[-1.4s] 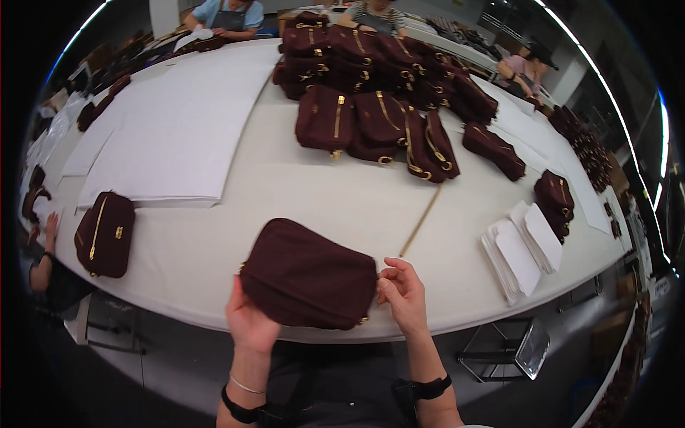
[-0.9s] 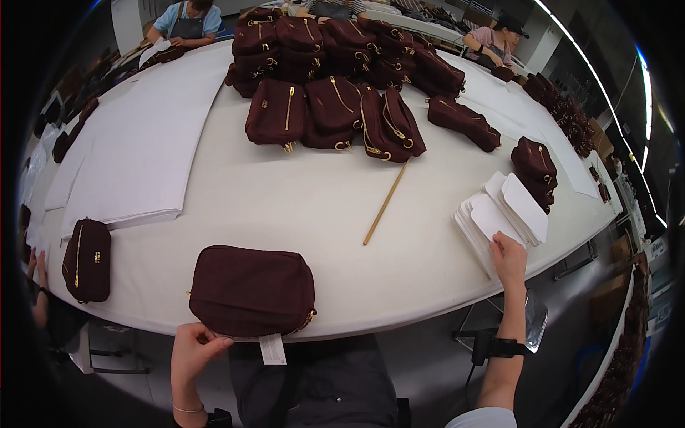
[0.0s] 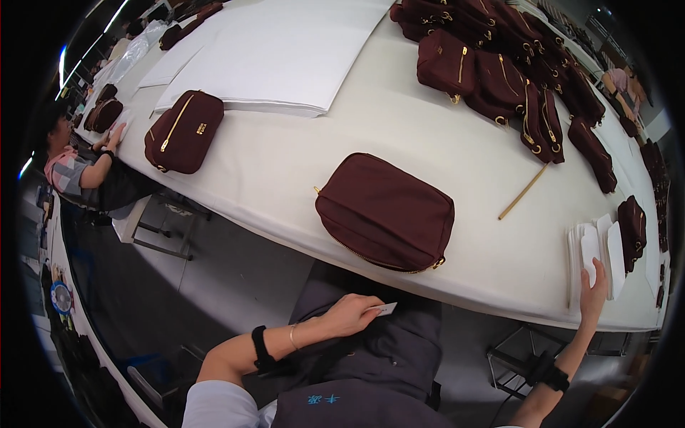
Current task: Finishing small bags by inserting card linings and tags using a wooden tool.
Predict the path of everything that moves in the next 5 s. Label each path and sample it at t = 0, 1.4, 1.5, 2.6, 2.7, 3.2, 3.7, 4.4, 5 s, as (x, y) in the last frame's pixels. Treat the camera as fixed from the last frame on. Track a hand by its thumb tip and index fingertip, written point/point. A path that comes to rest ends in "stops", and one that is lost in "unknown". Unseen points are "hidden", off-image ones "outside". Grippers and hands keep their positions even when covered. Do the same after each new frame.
burgundy zippered bag: (384, 212) (406, 213) (405, 212) (406, 222) (399, 221) (413, 211) (421, 211) (425, 222) (438, 246)
small white tag: (386, 309) (419, 215) (422, 214) (426, 211) (425, 213) hidden hidden hidden hidden
left hand: (378, 310)/(383, 304) (379, 215)/(397, 196) (380, 214)/(399, 196) (391, 213)/(382, 211) (393, 217)/(387, 214) (406, 222)/(400, 218) (425, 218)/(420, 210) (394, 200)/(405, 189) (402, 226)/(438, 205)
right hand: (586, 273)/(591, 263) (445, 210)/(434, 186) (443, 211)/(432, 187) (444, 208)/(434, 189) (442, 207)/(432, 187) (453, 212)/(443, 192) (464, 214)/(457, 188) (469, 235)/(475, 207) (513, 243)/(525, 218)

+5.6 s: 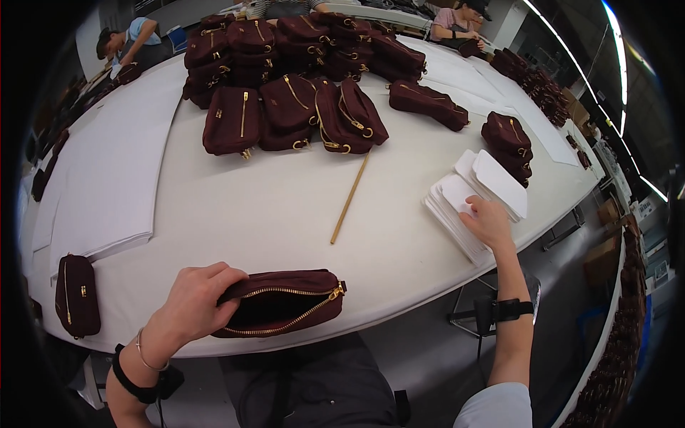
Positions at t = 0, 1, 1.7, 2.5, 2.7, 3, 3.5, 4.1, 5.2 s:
burgundy zippered bag: (278, 303) (279, 303) (294, 298) (245, 266) (265, 267) (256, 262) (277, 271) (257, 255) (264, 254)
white and brown card lining: (467, 200) (478, 189) (344, 299) (387, 230) (410, 225) (346, 235) (289, 287) (241, 281) (238, 276)
left hand: (235, 301)/(243, 281) (246, 298)/(245, 283) (261, 287)/(255, 286) (265, 217)/(281, 207) (229, 214)/(225, 218) (220, 268)/(217, 262) (243, 287)/(239, 280) (236, 299)/(217, 254) (252, 292)/(220, 244)
right hand: (467, 211)/(470, 204) (492, 197)/(493, 195) (382, 315)/(382, 294) (443, 252)/(442, 222) (464, 247)/(465, 219) (404, 254)/(400, 224) (286, 302)/(268, 295) (271, 270)/(270, 269) (261, 261)/(263, 260)

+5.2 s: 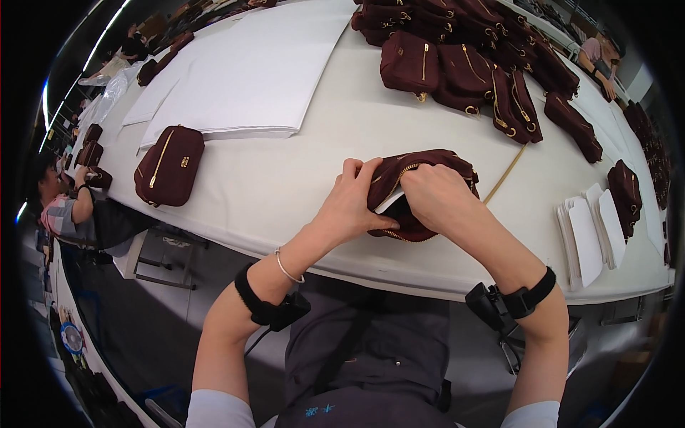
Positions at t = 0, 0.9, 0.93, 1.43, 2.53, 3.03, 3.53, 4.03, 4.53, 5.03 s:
burgundy zippered bag: (422, 190) (407, 182) (406, 181) (402, 173) (396, 160) (393, 151) (384, 138) (387, 138) (377, 143) (375, 141)
white and brown card lining: (390, 200) (368, 200) (366, 198) (362, 187) (370, 181) (374, 174) (362, 144) (363, 143) (347, 153) hidden
left hand: (390, 222)/(378, 165) (340, 182)/(346, 150) (340, 181)/(347, 148) (344, 174)/(349, 152) (344, 176)/(346, 172) (352, 175)/(357, 162) (362, 159)/(363, 156) (355, 155)/(355, 156) (349, 172)/(350, 163) (345, 167)/(344, 161)
right hand: (419, 195)/(420, 195) (399, 222)/(401, 224) (397, 219)/(399, 218) (395, 203)/(384, 189) (400, 194)/(388, 183) (381, 187)/(376, 173) (371, 171)/(377, 143) (388, 146)/(366, 134) (356, 169)/(348, 141) (355, 166)/(337, 145)

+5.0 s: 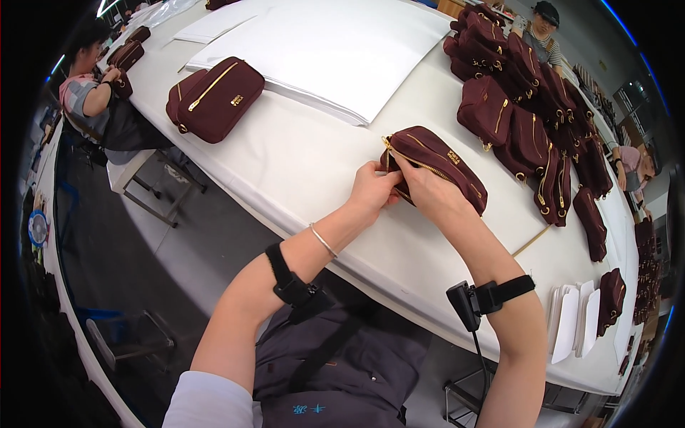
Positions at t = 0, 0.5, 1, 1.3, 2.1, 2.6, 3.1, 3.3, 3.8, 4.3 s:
burgundy zippered bag: (437, 168) (438, 168) (436, 173) (450, 179) (439, 177) (434, 176) (439, 224) (452, 246) (454, 264) (449, 259)
white and brown card lining: hidden hidden hidden hidden hidden hidden (431, 214) (428, 245) (464, 243) (451, 236)
left hand: (398, 179)/(398, 172) (396, 179)/(396, 173) (396, 180)/(395, 178) (404, 190)/(407, 193) (390, 179)/(389, 181) (389, 174)/(383, 166) (452, 164)/(453, 152) (461, 210)/(458, 193) (445, 239)/(439, 227) (420, 236)/(420, 226)
right hand: (410, 182)/(400, 155) (418, 175)/(411, 161) (406, 185)/(403, 172) (410, 197)/(406, 188) (402, 179)/(404, 175) (400, 175)/(403, 171) (469, 178)/(476, 130) (497, 208)/(500, 188) (479, 243)/(486, 241) (475, 251)/(482, 240)

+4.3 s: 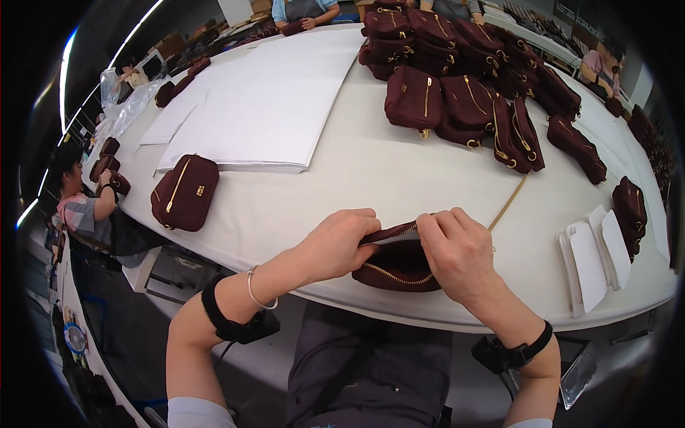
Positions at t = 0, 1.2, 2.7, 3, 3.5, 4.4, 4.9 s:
burgundy zippered bag: (405, 259) (414, 263) (416, 243) (413, 233) (411, 229) (412, 225) (405, 217)
white and brown card lining: (398, 238) hidden hidden hidden (367, 213) (371, 214) (386, 199)
left hand: (373, 249)/(369, 239) (350, 246)/(359, 231) (358, 227)/(359, 215) (354, 218)/(358, 207) (362, 209)/(365, 204) (360, 216)/(361, 204) (365, 206)/(365, 195)
right hand: (427, 243)/(427, 229) (405, 262)/(409, 261) (390, 234)/(393, 236) (388, 230)/(394, 232) (370, 211)/(386, 219) (372, 207)/(393, 215) (402, 203)/(415, 186)

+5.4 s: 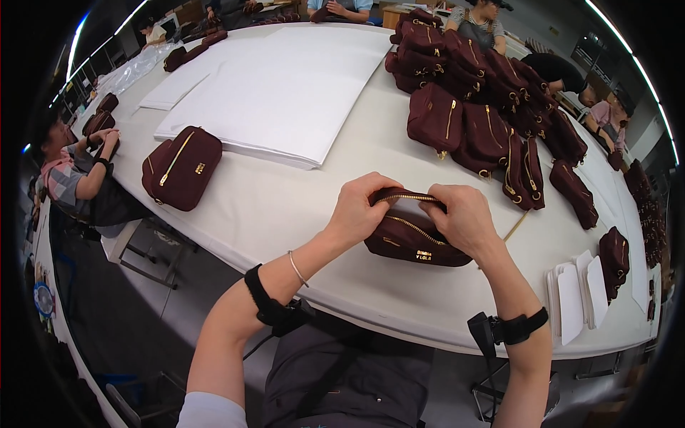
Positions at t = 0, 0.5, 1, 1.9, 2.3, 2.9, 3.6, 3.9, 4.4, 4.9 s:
burgundy zippered bag: (417, 230) (423, 233) (428, 238) (426, 232) (426, 234) (421, 234) (420, 229) (431, 234) (432, 243) (428, 227)
white and brown card lining: (407, 208) (418, 215) (430, 222) (439, 211) (441, 212) (416, 211) (416, 212) (432, 221) (434, 219) (436, 216)
left hand: (390, 196)/(399, 189) (385, 202)/(395, 198) (408, 219)/(402, 208) (417, 214)/(408, 200) (427, 205)/(416, 200) (394, 205)/(387, 199) (369, 205)/(364, 204) (380, 214)/(379, 211) (393, 221)/(391, 222) (373, 211)/(370, 210)
right hand: (426, 205)/(434, 204) (439, 216)/(450, 211) (449, 222)/(457, 219) (466, 213)/(472, 208) (458, 213)/(467, 215) (426, 211)/(439, 208) (455, 222)/(458, 218) (462, 230)/(465, 220) (435, 223)/(433, 218) (465, 215)/(465, 211)

